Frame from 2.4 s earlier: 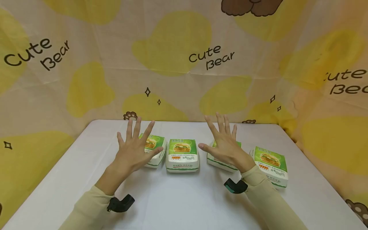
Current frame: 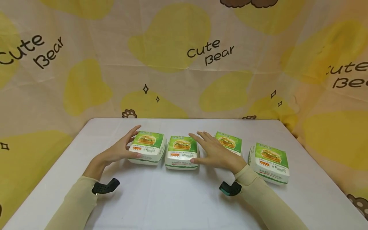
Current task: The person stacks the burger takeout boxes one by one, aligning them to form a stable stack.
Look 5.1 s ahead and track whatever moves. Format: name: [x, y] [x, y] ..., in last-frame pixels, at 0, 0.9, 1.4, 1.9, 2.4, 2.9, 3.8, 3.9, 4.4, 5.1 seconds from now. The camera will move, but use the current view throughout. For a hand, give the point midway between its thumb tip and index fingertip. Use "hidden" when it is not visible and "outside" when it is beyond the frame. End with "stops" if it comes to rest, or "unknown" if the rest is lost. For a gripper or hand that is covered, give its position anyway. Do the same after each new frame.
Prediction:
green and white burger box: [182, 153] [182, 153] [181, 153] [181, 153] [180, 154] [180, 146] [181, 139] [182, 136] [177, 137] [170, 135]
left hand: [139, 139] [132, 142] stops

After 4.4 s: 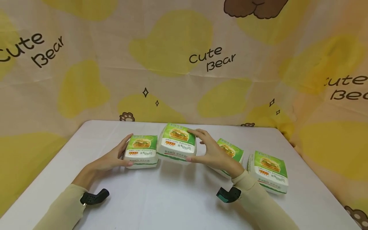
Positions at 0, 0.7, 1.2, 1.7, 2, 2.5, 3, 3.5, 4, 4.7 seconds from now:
green and white burger box: [177, 143] [169, 140] [160, 137] [154, 137] [152, 138] [145, 138] [143, 139] stops
right hand: [184, 144] [176, 140] [167, 136] [161, 136] [159, 135] [152, 136] [150, 137] [147, 137] unknown

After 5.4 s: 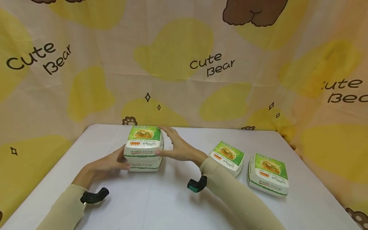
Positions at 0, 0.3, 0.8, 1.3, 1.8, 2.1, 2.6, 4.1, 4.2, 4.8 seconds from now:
left hand: [131, 154] [127, 153] [121, 146] [115, 135] [116, 128] [119, 126] [124, 126] [131, 137] stops
right hand: [154, 139] [158, 137] [168, 135] [183, 141] [192, 142] [197, 139] [206, 136] [218, 151] stops

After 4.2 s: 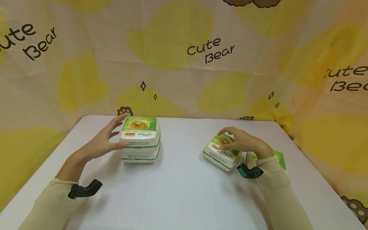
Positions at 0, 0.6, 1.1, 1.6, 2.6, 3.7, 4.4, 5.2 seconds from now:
green and white burger box: [223, 151] [222, 151] [222, 149] [214, 148] [213, 147] [208, 139] [202, 131] [191, 120]
right hand: [217, 142] [218, 144] [216, 145] [212, 146] [213, 146] [209, 137] [205, 131] [195, 120]

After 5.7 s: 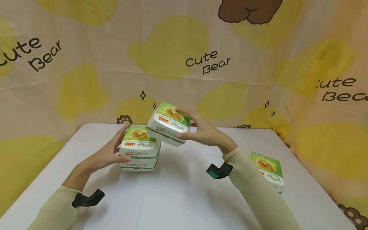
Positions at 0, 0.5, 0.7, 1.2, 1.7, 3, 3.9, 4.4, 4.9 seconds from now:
green and white burger box: [168, 125] [154, 125] [151, 125] [150, 125] [148, 126] [141, 128] stops
left hand: [128, 140] [128, 141] [127, 140] [128, 140] [128, 140] [129, 145] stops
right hand: [174, 122] [159, 122] [157, 122] [154, 122] [153, 122] [145, 125] stops

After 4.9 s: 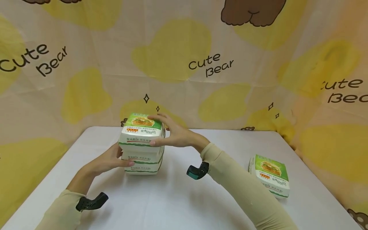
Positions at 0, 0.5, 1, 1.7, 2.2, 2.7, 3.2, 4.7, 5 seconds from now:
left hand: [134, 150] [134, 150] [133, 151] [132, 149] [130, 147] [126, 143] [131, 149] [136, 150] [136, 148]

